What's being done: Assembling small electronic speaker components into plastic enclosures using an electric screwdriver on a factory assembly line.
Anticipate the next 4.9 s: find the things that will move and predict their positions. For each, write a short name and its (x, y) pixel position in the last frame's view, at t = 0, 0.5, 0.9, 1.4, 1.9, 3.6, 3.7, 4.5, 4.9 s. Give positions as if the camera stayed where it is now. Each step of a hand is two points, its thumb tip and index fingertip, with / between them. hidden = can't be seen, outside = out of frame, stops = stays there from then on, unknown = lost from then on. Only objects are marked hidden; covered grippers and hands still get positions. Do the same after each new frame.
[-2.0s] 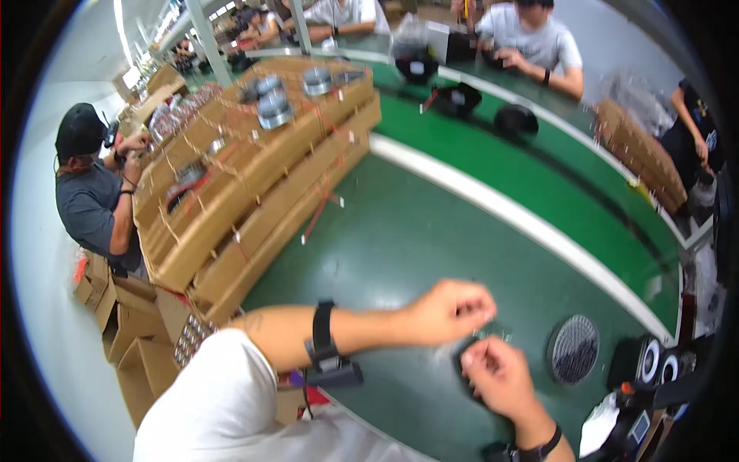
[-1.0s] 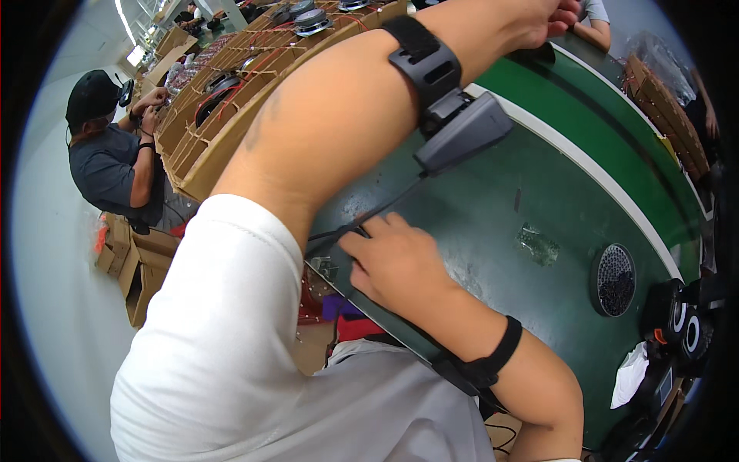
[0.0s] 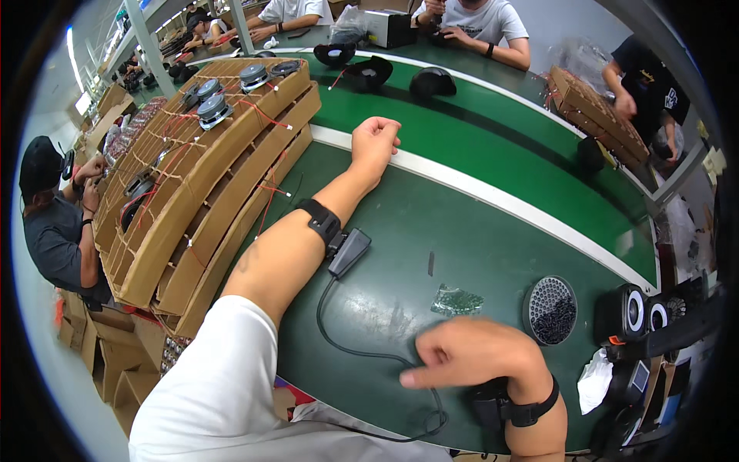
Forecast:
black speaker enclosure with driver and wires: (590, 154) (590, 154) (590, 154) (590, 154) (590, 154) (464, 333) (462, 337) (473, 350) (465, 336)
left hand: (399, 124)/(402, 127) (409, 131)/(407, 136) (406, 135)/(404, 140) (414, 143)/(411, 147) (411, 142)/(410, 146) (441, 350)/(472, 285) (440, 353)/(468, 284) (449, 351)/(473, 285) (444, 354)/(471, 312)
right hand: (412, 379)/(439, 363) (371, 398)/(383, 381) (315, 421)/(322, 400) (304, 435)/(286, 421) (534, 146)/(541, 141) (487, 342)/(495, 311) (483, 344)/(486, 305) (472, 350)/(479, 308) (472, 346)/(479, 305)

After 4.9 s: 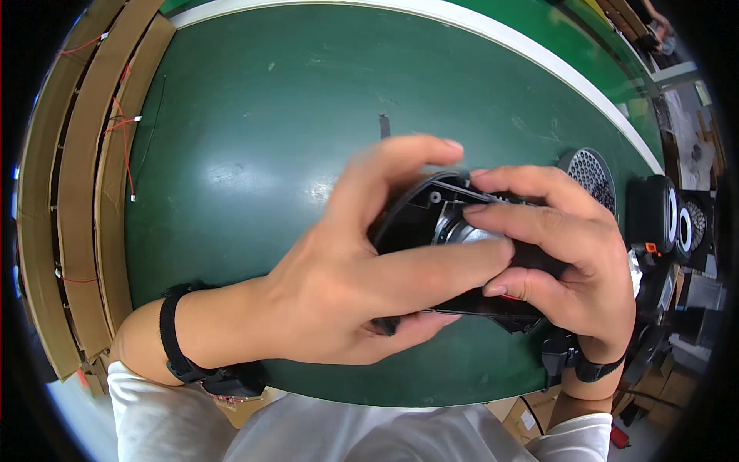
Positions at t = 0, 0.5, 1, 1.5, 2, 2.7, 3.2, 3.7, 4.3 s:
black speaker enclosure with driver and wires: (464, 248) (451, 248) (431, 246) (441, 238) (437, 240) (436, 242) (460, 242) (497, 241) (507, 238)
dark gray electric screwdriver: (696, 323) (696, 323) (696, 323) hidden (700, 230) (700, 240) (676, 351) (620, 340) (606, 358)
left hand: (441, 317)/(484, 245) (426, 304)/(474, 257) (409, 308)/(454, 259) (403, 299)/(446, 249) (409, 293)/(440, 244) (410, 297)/(446, 248) (422, 303)/(471, 255) (439, 310)/(475, 262) (433, 313)/(486, 263)
right hand: (488, 295)/(490, 215) (572, 249)/(548, 197) unknown

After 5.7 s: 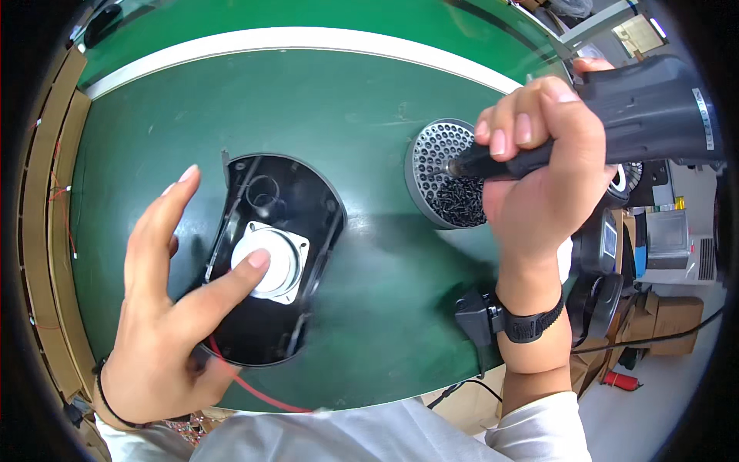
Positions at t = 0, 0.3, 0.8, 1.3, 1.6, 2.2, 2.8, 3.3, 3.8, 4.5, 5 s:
black speaker enclosure with driver and wires: (275, 260) (268, 264) (279, 261) (293, 261) (300, 258) (312, 253) (321, 247) (274, 250) (268, 202) outside outside
dark gray electric screwdriver: (600, 121) (591, 129) (576, 129) (640, 228) (551, 323) (456, 316) (429, 329) (431, 337) (669, 134) (669, 126) (664, 134)
left hand: (259, 345)/(256, 259) (273, 342)/(259, 264) (276, 337)/(271, 267) (283, 327)/(280, 271) (284, 322)/(279, 264) (287, 327)/(282, 261) (297, 316)/(295, 265) (266, 310)/(269, 257) (277, 261)/(224, 128) outside outside
right hand: (562, 90)/(565, 52) (535, 92)/(543, 50) (529, 95)/(524, 66) (693, 242)/(682, 249) (607, 404)/(611, 380) (549, 388)/(571, 320) (477, 388)/(537, 292) (506, 356)/(455, 207) (660, 98)/(650, 77) (639, 95)/(640, 84) (647, 97)/(643, 83)

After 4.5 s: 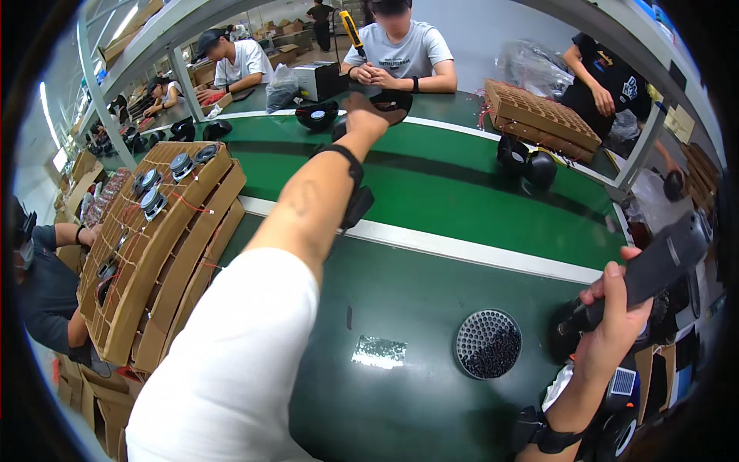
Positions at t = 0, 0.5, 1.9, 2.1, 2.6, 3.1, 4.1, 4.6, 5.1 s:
black speaker enclosure with driver and wires: (387, 107) (377, 125) (370, 128) (370, 128) hidden hidden hidden hidden hidden
black speaker enclosure with driver and wires: (512, 154) (512, 154) (474, 204) (425, 289) (377, 364) (400, 374) (392, 375) (384, 375) (373, 363)
dark gray electric screwdriver: (644, 274) (638, 284) (651, 261) (643, 270) hidden hidden hidden hidden (651, 303)
left hand: (409, 116)/(368, 101) (391, 135)/(344, 119) (427, 214)/(408, 199) (378, 294)/(359, 269) (347, 398)/(343, 356) (354, 402)/(350, 348) (349, 403)/(364, 367) (354, 405)/(377, 377) (346, 397)/(370, 372)
right hand: (611, 266)/(623, 248) (619, 263)/(629, 244) (603, 259)/(620, 245) (618, 252)/(652, 246) (397, 387)/(399, 356) (402, 391)/(410, 353) (394, 391)/(399, 355) (391, 391)/(398, 355) (639, 268)/(662, 256)

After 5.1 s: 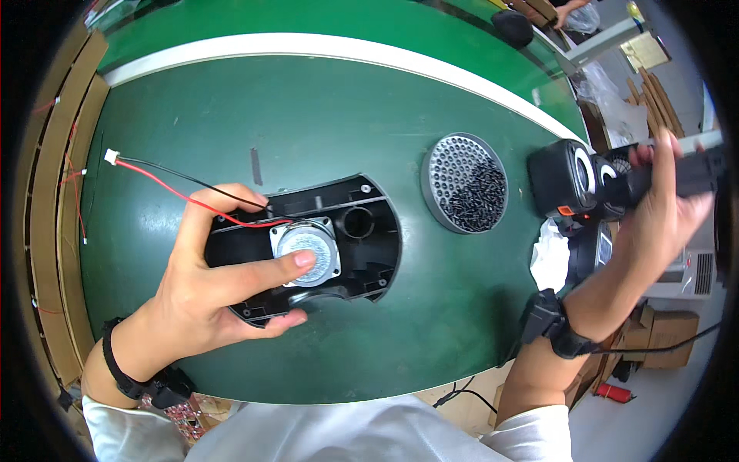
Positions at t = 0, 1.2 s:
dark gray electric screwdriver: (670, 179) (564, 161)
right hand: (665, 134)/(677, 136) (577, 129)/(564, 101)

